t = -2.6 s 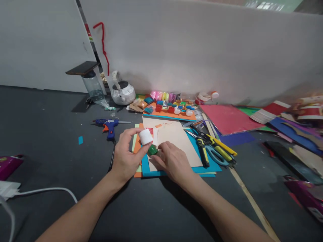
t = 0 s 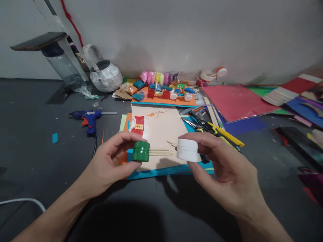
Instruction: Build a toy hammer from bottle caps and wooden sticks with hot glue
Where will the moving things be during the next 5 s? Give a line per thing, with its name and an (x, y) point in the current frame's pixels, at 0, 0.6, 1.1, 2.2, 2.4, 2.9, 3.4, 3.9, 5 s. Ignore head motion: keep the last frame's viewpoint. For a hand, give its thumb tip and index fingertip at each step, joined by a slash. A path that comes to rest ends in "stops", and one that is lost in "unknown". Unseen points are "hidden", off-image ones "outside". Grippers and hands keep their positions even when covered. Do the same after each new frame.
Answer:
white bottle cap cylinder: (187, 150) (191, 159) (186, 158) (184, 156) (184, 156) (182, 156) (171, 149) (165, 153) (168, 159)
green bottle cap cylinder with wooden sticks: (142, 151) (145, 158) (146, 160) (146, 159) (146, 159) (145, 158) (145, 149) (142, 152) (145, 158)
left hand: (140, 160)/(141, 141) (142, 165)/(141, 143) (141, 167)/(142, 145) (141, 165)/(144, 145) (141, 165)/(143, 146) (141, 163)/(143, 146) (144, 155)/(143, 141) (143, 156)/(144, 147) (145, 161)/(147, 156)
right hand: (190, 159)/(185, 141) (190, 166)/(183, 147) (186, 166)/(180, 146) (183, 164)/(179, 145) (183, 164)/(179, 145) (182, 164)/(177, 145) (173, 153)/(170, 144) (169, 158)/(166, 151) (171, 162)/(169, 156)

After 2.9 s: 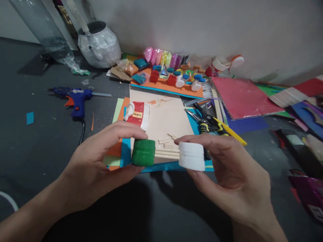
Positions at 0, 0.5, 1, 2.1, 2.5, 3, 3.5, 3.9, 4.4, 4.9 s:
white bottle cap cylinder: (192, 156) (177, 144) (167, 148) (170, 155) (170, 154) (172, 153) stops
green bottle cap cylinder with wooden sticks: (144, 153) (142, 141) (138, 145) (142, 153) (144, 152) (145, 151) stops
left hand: (139, 160)/(144, 139) (142, 148)/(142, 132) (140, 149)/(142, 139) (143, 155)/(145, 149) (143, 155)/(145, 148) (144, 156)/(146, 148) (144, 155)/(146, 148) (144, 155)/(146, 147) (147, 154)/(146, 139) (138, 144)/(127, 161)
right hand: (188, 164)/(189, 142) (177, 149)/(176, 139) (170, 153)/(168, 145) (171, 158)/(170, 151) (170, 156)/(170, 148) (171, 156)/(171, 148) (172, 156)/(171, 148) (171, 156)/(171, 144) (181, 151)/(180, 140) (201, 139)/(196, 141)

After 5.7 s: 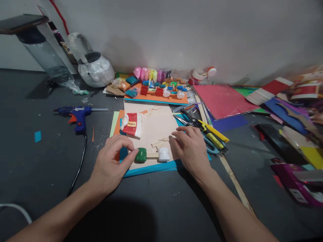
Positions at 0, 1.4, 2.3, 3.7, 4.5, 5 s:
left hand: (134, 148)/(133, 153) (138, 159)/(141, 144) (134, 146)/(135, 147) (135, 146)/(137, 144) (139, 157)/(141, 144) (139, 157)/(141, 145)
right hand: (172, 137)/(169, 137) (163, 161)/(162, 149) (184, 138)/(180, 140) (181, 140)/(178, 141) (163, 159)/(161, 146) (162, 158)/(161, 145)

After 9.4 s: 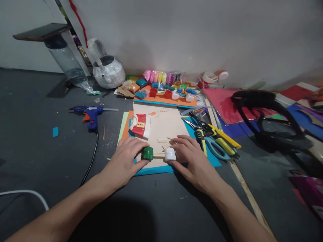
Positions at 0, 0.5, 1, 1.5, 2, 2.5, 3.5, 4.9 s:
left hand: (148, 158)/(151, 150) (148, 158)/(151, 147) (149, 158)/(151, 148) (148, 157)/(150, 148) (150, 155)/(149, 143) (142, 145)/(140, 149) (138, 137)/(140, 137) (136, 138)/(135, 133)
right hand: (171, 159)/(169, 150) (170, 159)/(169, 148) (170, 159)/(168, 149) (170, 158)/(168, 150) (170, 160)/(171, 145) (188, 145)/(188, 150) (185, 150)/(182, 151) (188, 149)/(185, 149)

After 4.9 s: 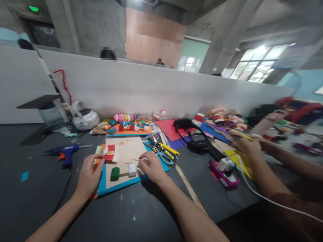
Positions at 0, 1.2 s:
left hand: (104, 158)/(104, 156) (115, 173)/(115, 159)
right hand: (142, 160)/(140, 160) (131, 176)/(130, 161)

